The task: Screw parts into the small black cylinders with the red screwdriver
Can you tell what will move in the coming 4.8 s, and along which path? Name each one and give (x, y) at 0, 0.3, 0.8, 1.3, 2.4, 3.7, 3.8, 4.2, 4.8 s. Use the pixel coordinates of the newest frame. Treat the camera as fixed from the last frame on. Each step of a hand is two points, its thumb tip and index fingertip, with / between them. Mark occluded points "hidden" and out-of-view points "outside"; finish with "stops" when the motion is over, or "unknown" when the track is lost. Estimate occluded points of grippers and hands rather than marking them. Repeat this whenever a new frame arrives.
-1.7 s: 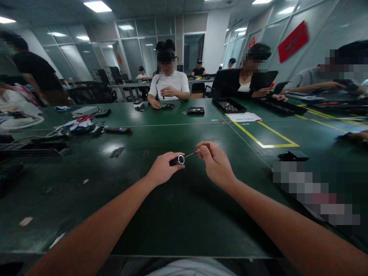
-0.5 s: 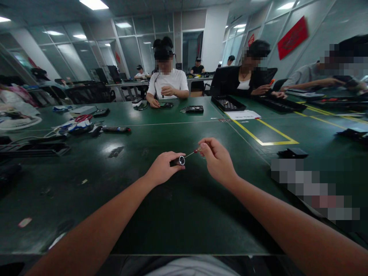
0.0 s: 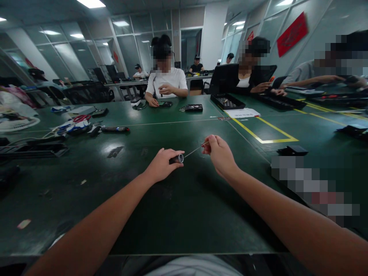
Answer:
red screwdriver: (201, 146) (199, 147) (198, 149) (198, 145) (196, 148) (197, 152) (196, 152) stops
right hand: (208, 134)/(204, 141) (205, 136)/(201, 143) (205, 137)/(200, 143) (206, 138)/(201, 141) (201, 140)/(198, 144) (199, 145)/(197, 148) (198, 146)/(197, 149) (196, 149)/(194, 151) (195, 150)/(193, 152)

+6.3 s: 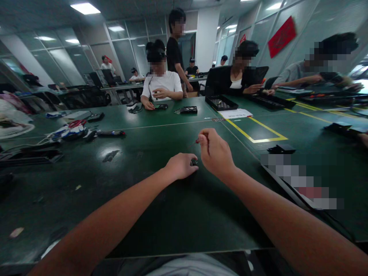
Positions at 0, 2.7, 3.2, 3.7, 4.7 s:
small black cylinder with silver rim: (193, 162) hidden hidden (50, 169) (166, 158)
red screwdriver: (197, 141) (190, 147) (190, 147) (187, 148) (188, 157)
right hand: (201, 136)/(198, 139) (191, 143)/(189, 145) (190, 143)/(188, 146) (187, 146)/(186, 146) (191, 151)/(188, 150)

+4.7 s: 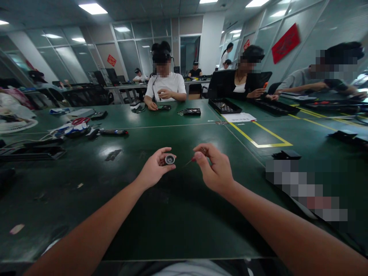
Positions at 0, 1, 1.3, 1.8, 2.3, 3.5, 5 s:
red screwdriver: (194, 159) (187, 156) (188, 156) (188, 159) (187, 160) (189, 161) (196, 153)
left hand: (175, 166)/(173, 151) (175, 167)/(175, 154) (175, 167)/(176, 154) (173, 166)/(175, 154) (175, 169)/(177, 158) (172, 166)/(175, 155) (176, 169)/(179, 156)
right hand: (197, 153)/(195, 152) (191, 156)/(188, 153) (194, 151)/(188, 153) (193, 155)/(186, 153) (189, 159)/(183, 150) (189, 161)/(184, 150) (201, 143)/(197, 149)

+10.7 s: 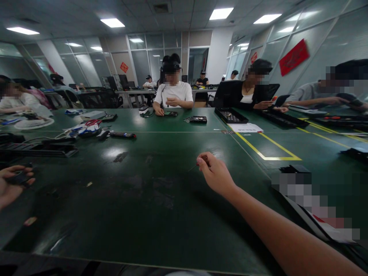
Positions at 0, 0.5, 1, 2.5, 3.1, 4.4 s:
small black cylinder with silver rim: hidden (27, 175) hidden (180, 169) (179, 167) (178, 167)

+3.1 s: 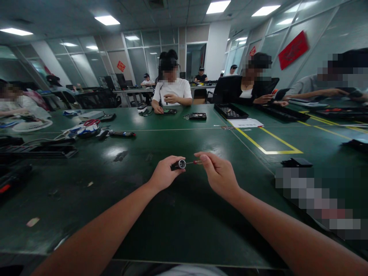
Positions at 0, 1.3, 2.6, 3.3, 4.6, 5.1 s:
red screwdriver: (197, 162) (196, 162) (197, 162) (195, 162) (203, 156) (200, 157)
right hand: (202, 156)/(194, 158) (200, 160)/(195, 152) (199, 156)/(195, 159) (196, 162)/(192, 152) (208, 147)/(204, 151) (204, 151)/(201, 154)

